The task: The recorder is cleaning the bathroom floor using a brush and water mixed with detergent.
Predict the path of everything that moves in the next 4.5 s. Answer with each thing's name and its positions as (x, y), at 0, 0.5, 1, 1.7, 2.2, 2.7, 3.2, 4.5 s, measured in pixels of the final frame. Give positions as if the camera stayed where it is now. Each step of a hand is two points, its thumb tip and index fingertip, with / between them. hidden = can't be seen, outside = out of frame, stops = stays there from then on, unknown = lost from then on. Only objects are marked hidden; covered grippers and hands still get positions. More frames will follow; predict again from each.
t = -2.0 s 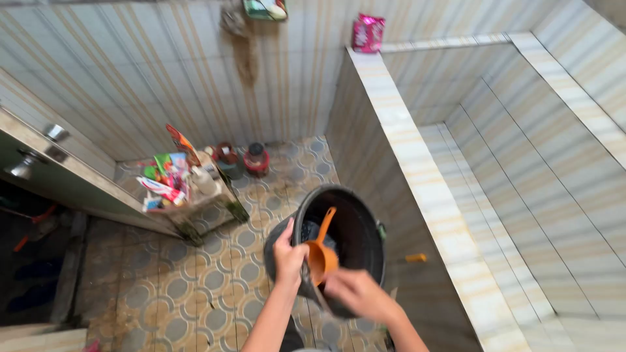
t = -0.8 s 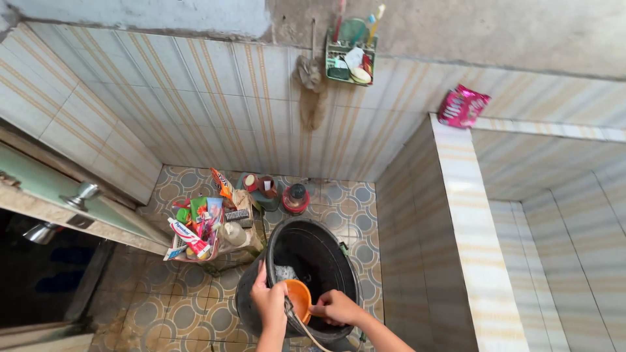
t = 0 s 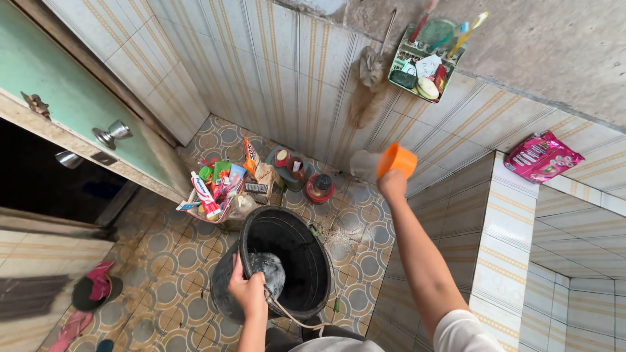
black plastic bucket: (277, 265) (280, 261) (277, 264) (286, 261) (287, 262) (275, 261) (273, 282) outside
orange water dipper: (396, 164) (396, 217) (409, 193) (298, 247) (302, 252) (343, 228) (267, 296) outside
left hand: (259, 276)/(242, 247) (258, 276)/(239, 248) (258, 279)/(237, 250) (270, 273)/(255, 244) (268, 273)/(254, 244) (255, 276)/(238, 247) (235, 292)/(232, 253) outside
right hand: (383, 176)/(387, 178) (402, 224)/(396, 227) (394, 221)/(403, 211) (317, 274)/(311, 263) (334, 268)/(327, 264) (351, 260)/(350, 249) (277, 321)/(283, 313) outside

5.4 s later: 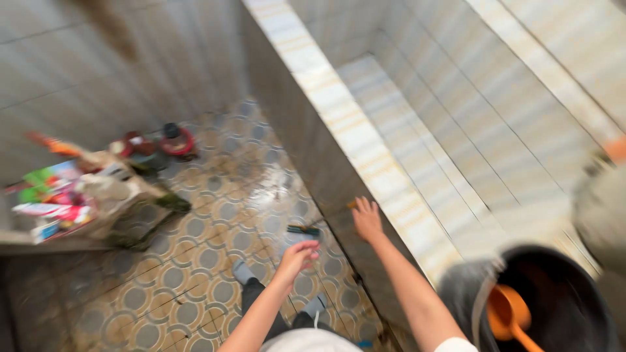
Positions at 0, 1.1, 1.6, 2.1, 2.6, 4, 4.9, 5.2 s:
long-handled green floor brush: (323, 221) (267, 158) (226, 120) (206, 96) (209, 105) (231, 131) (218, 113) (234, 140)
left hand: (309, 250)/(316, 244) (226, 177)/(234, 175) (197, 136)/(203, 132) (181, 120)/(188, 118) (192, 112)/(199, 112) (203, 121)/(209, 120) stops
right hand: (356, 219)/(356, 209) (286, 173)/(294, 173) (243, 131)/(253, 132) (221, 103)/(231, 107) (231, 112)/(237, 114) (255, 140)/(262, 141) (246, 125)/(249, 125) (263, 143)/(271, 146)

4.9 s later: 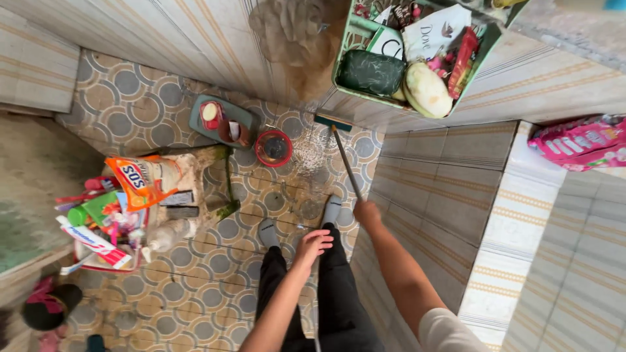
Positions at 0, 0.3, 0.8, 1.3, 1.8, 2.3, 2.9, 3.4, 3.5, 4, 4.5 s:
long-handled green floor brush: (345, 161) (334, 214) (329, 201) (318, 147) (308, 140) (344, 157) (354, 200) (333, 237) (336, 239) (326, 244) (318, 199)
left hand: (322, 235)/(329, 231) (320, 236)/(327, 232) (311, 237)/(318, 233) (309, 227)/(317, 223) (307, 226)/(314, 222) (315, 233)/(322, 230) (312, 241)/(320, 237) (305, 257)/(313, 253) (306, 258)/(313, 256) (310, 276)/(316, 271) (304, 305)/(310, 296)
right hand: (359, 203)/(362, 205) (358, 251)/(363, 258) (348, 251)/(352, 248) (326, 183)/(329, 183) (335, 173)/(338, 173) (360, 193)/(366, 201) (370, 242)/(380, 244) (343, 276)/(347, 278) (352, 277)/(360, 280) (333, 293)/(336, 297) (325, 240)/(328, 243)

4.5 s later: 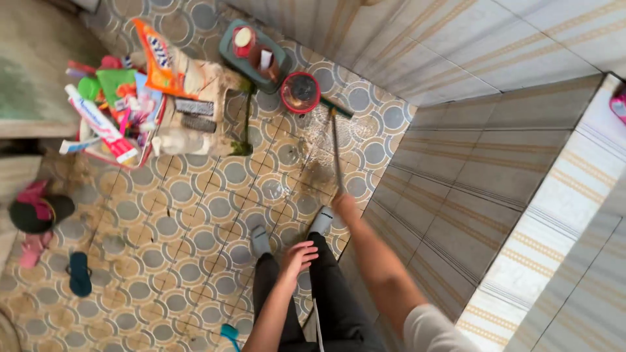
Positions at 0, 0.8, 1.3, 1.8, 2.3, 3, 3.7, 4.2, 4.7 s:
long-handled green floor brush: (336, 153) (322, 216) (351, 180) (352, 180) (358, 189) (354, 190) (373, 192) (364, 225) (404, 154)
left hand: (307, 247)/(313, 242) (302, 255)/(309, 250) (301, 257)/(308, 252) (310, 249)/(317, 245) (295, 272)/(303, 268) (282, 276)/(289, 274) (318, 280)/(324, 279) (331, 273)/(336, 272) (343, 266)/(348, 265)
right hand: (335, 197)/(338, 201) (328, 262)/(333, 256) (359, 239)/(359, 233) (363, 226)/(366, 230) (350, 241)/(351, 241) (348, 231)/(347, 239) (366, 240)/(367, 251) (355, 282)/(356, 279) (396, 201)/(393, 210)

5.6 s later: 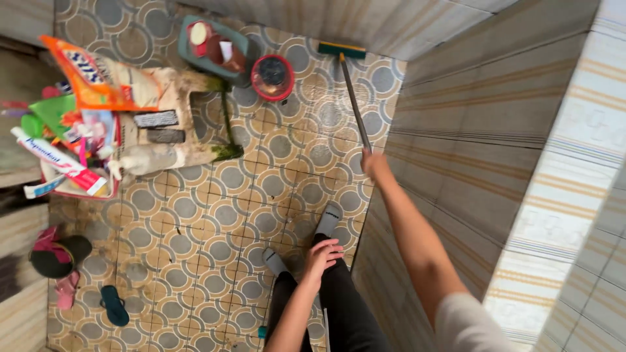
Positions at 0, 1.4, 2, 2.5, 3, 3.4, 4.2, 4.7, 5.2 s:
long-handled green floor brush: (353, 101) (250, 278) (282, 215) (258, 187) (203, 131) (208, 127) (209, 97) (259, 103) (286, 54)
left hand: (331, 245)/(338, 241) (218, 296)/(226, 287) (263, 253)/(272, 246) (251, 199)/(260, 190) unknown
right hand: (363, 147)/(367, 165) (279, 314)/(285, 319) (309, 251)/(320, 262) (301, 213)/(310, 214) (257, 176)/(261, 177) (244, 165)/(253, 177) (256, 150)/(265, 161) (284, 138)/(294, 151) (302, 94)/(310, 99)

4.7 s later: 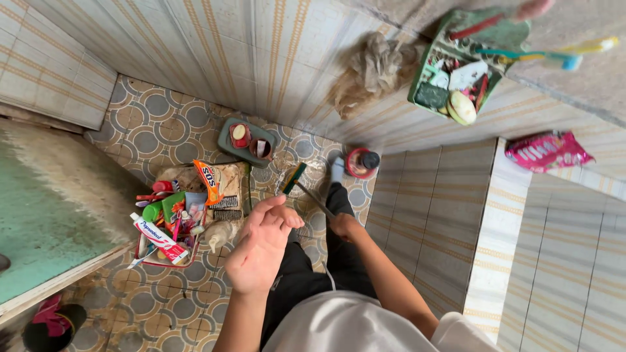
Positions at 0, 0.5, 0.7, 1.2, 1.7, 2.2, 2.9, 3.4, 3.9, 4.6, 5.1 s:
long-handled green floor brush: (313, 198) (319, 158) (316, 176) (334, 162) (317, 238) (328, 242) (301, 231) (301, 258) (288, 281) (277, 312) (276, 289)
left hand: (250, 232)/(282, 198) (274, 221)/(290, 198) (289, 226)/(299, 201) (286, 248)/(292, 228) (292, 274)/(299, 254) (295, 317)/(301, 298) (274, 336)/(277, 318) (247, 345)/(248, 327) outside/(242, 347) (280, 333)/(280, 327) (294, 275)/(296, 269)
right hand: (331, 222)/(336, 231) (331, 186)/(334, 189) (335, 222)/(343, 224) (356, 195)/(362, 197) (345, 252)/(356, 265) (341, 274)/(347, 282) (318, 267)/(317, 262) (326, 282)/(331, 287) (329, 289)/(341, 292) (320, 312)/(312, 307) (305, 270)/(311, 263)

